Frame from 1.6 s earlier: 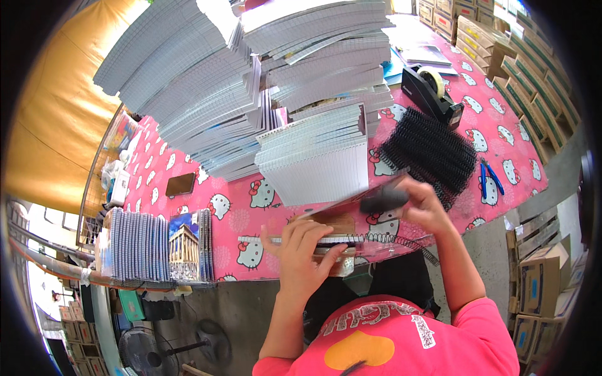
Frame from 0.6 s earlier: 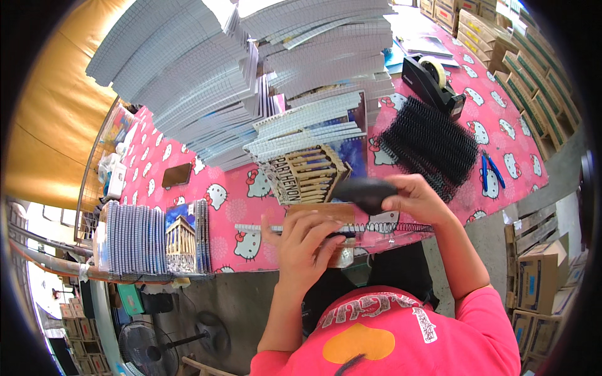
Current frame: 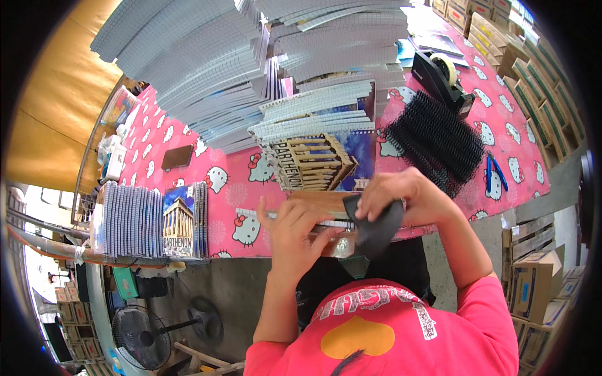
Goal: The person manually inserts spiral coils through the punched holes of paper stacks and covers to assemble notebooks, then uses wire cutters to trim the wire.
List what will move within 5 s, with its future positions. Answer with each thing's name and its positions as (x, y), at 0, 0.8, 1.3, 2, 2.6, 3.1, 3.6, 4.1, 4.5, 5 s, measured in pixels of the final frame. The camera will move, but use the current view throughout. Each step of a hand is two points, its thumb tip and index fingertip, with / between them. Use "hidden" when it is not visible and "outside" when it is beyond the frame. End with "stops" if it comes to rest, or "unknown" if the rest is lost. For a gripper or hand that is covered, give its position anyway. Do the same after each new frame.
black rubber pad: (376, 227) (369, 204) (370, 193) (365, 203) (377, 193) (358, 216) (363, 212) (373, 190) (373, 198) (367, 216)
punched Parthenon notebook: (315, 223) (294, 218) (281, 216) (323, 214) (311, 214) (321, 218) (321, 216) (277, 212) (270, 215) (315, 219)
black spiral coil: (348, 227) (386, 225) (380, 224) (393, 233) (396, 224) (396, 242) (396, 239) (388, 230) (390, 228) (404, 238)
left hand: (336, 228)/(327, 220) (352, 226)/(347, 216) (352, 227)/(342, 205) (308, 219)/(282, 192) (183, 247)/(178, 241) (327, 229)/(314, 209) (327, 226)/(314, 211) (339, 228)/(336, 216) (339, 230)/(335, 215) (329, 225)/(315, 211)
right hand: (386, 224)/(369, 216) (387, 197)/(358, 196) (398, 190)/(364, 191) (401, 207)/(361, 197) (411, 194)/(366, 189) (378, 226)/(349, 206) (393, 220)/(350, 207) (400, 205)/(362, 184) (403, 209)/(362, 193) (393, 215)/(353, 205)

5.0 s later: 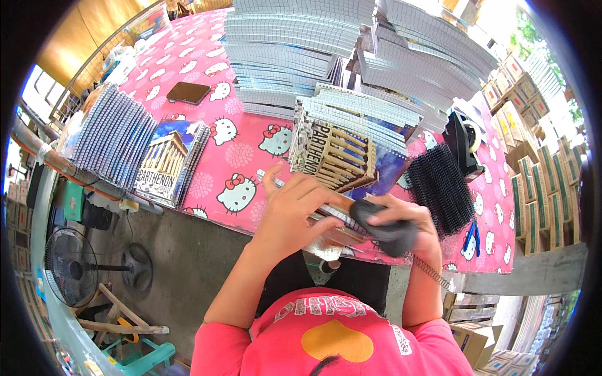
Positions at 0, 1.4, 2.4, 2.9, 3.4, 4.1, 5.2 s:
black rubber pad: (387, 228) (399, 222) (399, 222) (399, 222) (399, 222) (397, 225) (404, 221)
blue-handled wire cutters: (472, 236) (469, 234) (365, 260) (356, 262) (508, 234) (478, 242) (478, 242)
punched Parthenon notebook: (326, 212) (340, 208) (342, 211) (341, 215) stops
black spiral coil: (414, 258) (377, 219) (396, 235) (399, 238) (397, 242) (402, 247) (393, 240)
left hand: (342, 223)/(336, 204) (342, 213)/(339, 199) (346, 220)/(345, 206) (344, 221)/(346, 209) (349, 224)/(351, 210) (340, 224)/(343, 212) (344, 220)/(343, 206)
right hand: (421, 235)/(373, 213) (461, 236)/(477, 237) (389, 259)/(335, 257) (375, 259)/(333, 265) (500, 233)/(503, 227) (391, 231)/(402, 204) (441, 232)/(385, 213)

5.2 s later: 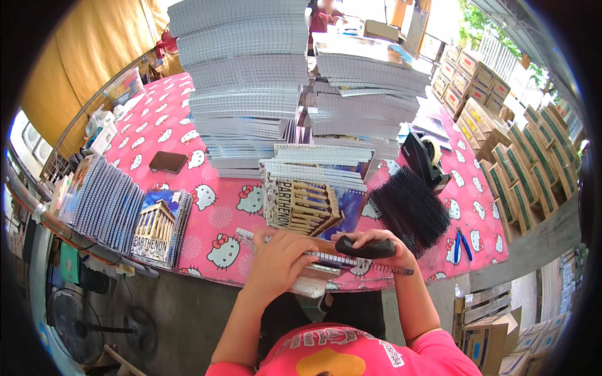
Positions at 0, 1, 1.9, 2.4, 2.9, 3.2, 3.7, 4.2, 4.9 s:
black rubber pad: (366, 248) (350, 249) (324, 239) (333, 244) (335, 247) (334, 248) (316, 244) (316, 245) (321, 237)
punched Parthenon notebook: (315, 258) (316, 259) (304, 256) (307, 256) (311, 257) (311, 259) (301, 254) stops
black spiral coil: (365, 266) (358, 266) (346, 265) (355, 268) (351, 263) (355, 264) (347, 263) stops
left hand: (315, 258)/(313, 246) (313, 256)/(310, 249) (303, 259)/(300, 244) (306, 259)/(303, 249) (303, 251)/(305, 245) (298, 246)/(304, 244) (292, 255)/(289, 243) (298, 257)/(296, 241) (291, 252)/(292, 243)
right hand: (406, 249)/(353, 245) (384, 255)/(338, 244) (340, 239)/(320, 238) (363, 245)/(327, 241) (363, 252)/(327, 244) (362, 253)/(327, 244) (340, 248)/(316, 241) (338, 240)/(315, 238) (347, 238)/(317, 232)

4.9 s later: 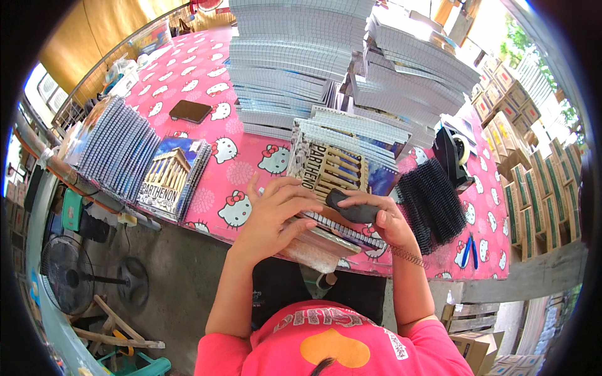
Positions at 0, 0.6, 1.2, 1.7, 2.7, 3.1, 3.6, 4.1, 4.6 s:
black rubber pad: (354, 209) (343, 221) (330, 219) (340, 219) (320, 192) (305, 191) (303, 193) (342, 205) (342, 205)
punched Parthenon notebook: (325, 224) (345, 229) (358, 237) (334, 224) (317, 219) (316, 221) (321, 221) (366, 237) (372, 236)
black spiral coil: (367, 240) (397, 241) (404, 252) (387, 237) (335, 226) (330, 227) (332, 225) (403, 241) (392, 233)
left hand: (313, 220)/(316, 210) (305, 225)/(304, 214) (301, 217)/(301, 208) (304, 223)/(302, 212) (283, 206)/(266, 179) (272, 200)/(266, 179) (270, 199)/(267, 181) (332, 230)/(335, 217) (330, 228)/(329, 216)
right hand: (379, 215)/(344, 205) (359, 227)/(336, 212) (345, 223)/(325, 211) (358, 224)/(334, 211) (331, 194)/(318, 196) (317, 192)/(305, 189) (309, 200)/(305, 181) (347, 248)/(349, 214) (344, 241)/(350, 216)

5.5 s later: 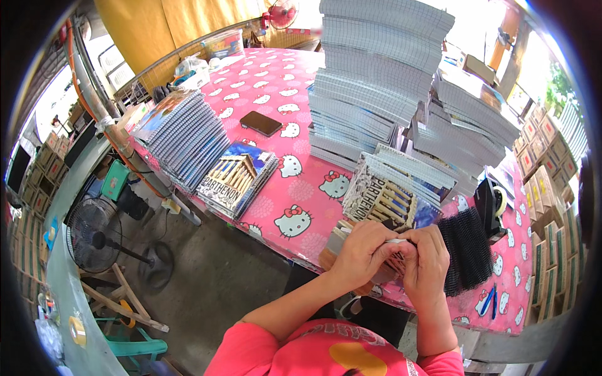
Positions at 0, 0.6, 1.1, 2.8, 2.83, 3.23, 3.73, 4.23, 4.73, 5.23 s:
punched Parthenon notebook: (393, 254) (405, 245) (232, 147) (241, 173) stops
black spiral coil: (397, 242) (407, 226) (195, 136) (226, 161) stops
punched Parthenon notebook: hidden hidden (404, 181) (361, 241) (361, 237) (361, 246) (367, 244) (380, 243) stops
left hand: (396, 247)/(395, 238) (404, 233)/(391, 201) (197, 137)/(199, 130) (324, 214)/(322, 186) (321, 211)/(318, 183) (329, 206)/(330, 194) (404, 281)/(409, 255) (395, 273)/(407, 266) (394, 273)/(402, 266) (400, 279)/(407, 269)
right hand: (397, 244)/(406, 237) (430, 223)/(429, 223) (433, 202)/(439, 187) (397, 283)/(415, 253) (400, 279)/(417, 251) (427, 251)/(439, 248) (444, 260)/(446, 242) (422, 282)/(423, 272) (421, 281)/(423, 273) (419, 276)/(420, 260)

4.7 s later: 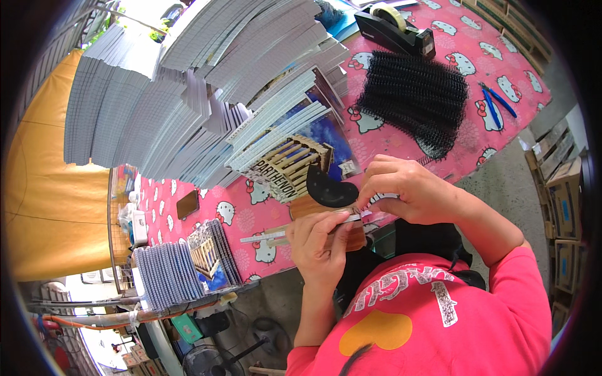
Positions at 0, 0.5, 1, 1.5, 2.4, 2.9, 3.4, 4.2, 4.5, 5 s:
black rubber pad: (329, 190) (329, 190) (326, 185) (372, 160) (384, 171) (376, 179) (339, 194) (299, 214) (293, 224) (279, 215)
punched Parthenon notebook: (292, 231) (290, 232) (290, 233) (291, 232) (289, 232) (297, 231) (306, 229) (305, 230) (309, 231) (312, 225)
black spiral coil: (378, 200) (370, 209) (386, 212) (401, 204) (397, 207) (396, 206) (384, 207) (360, 212) (352, 220) (329, 223)
left hand: (348, 223)/(343, 215) (358, 223)/(351, 211) (354, 217)/(349, 212) (339, 211)/(344, 206) (348, 217)/(343, 209) (345, 221)/(334, 210) (329, 229)/(294, 206) (281, 236)/(231, 233) (263, 242)/(246, 233) (262, 240)/(250, 230)
right hand: (377, 207)/(367, 203) (366, 208)/(350, 193) (342, 194)/(321, 174) (394, 195)/(360, 157) (395, 192)/(376, 151) (394, 179)/(369, 176) (345, 205)/(340, 193) (302, 211)/(303, 203) (295, 214)/(293, 202) (282, 216)/(280, 211)

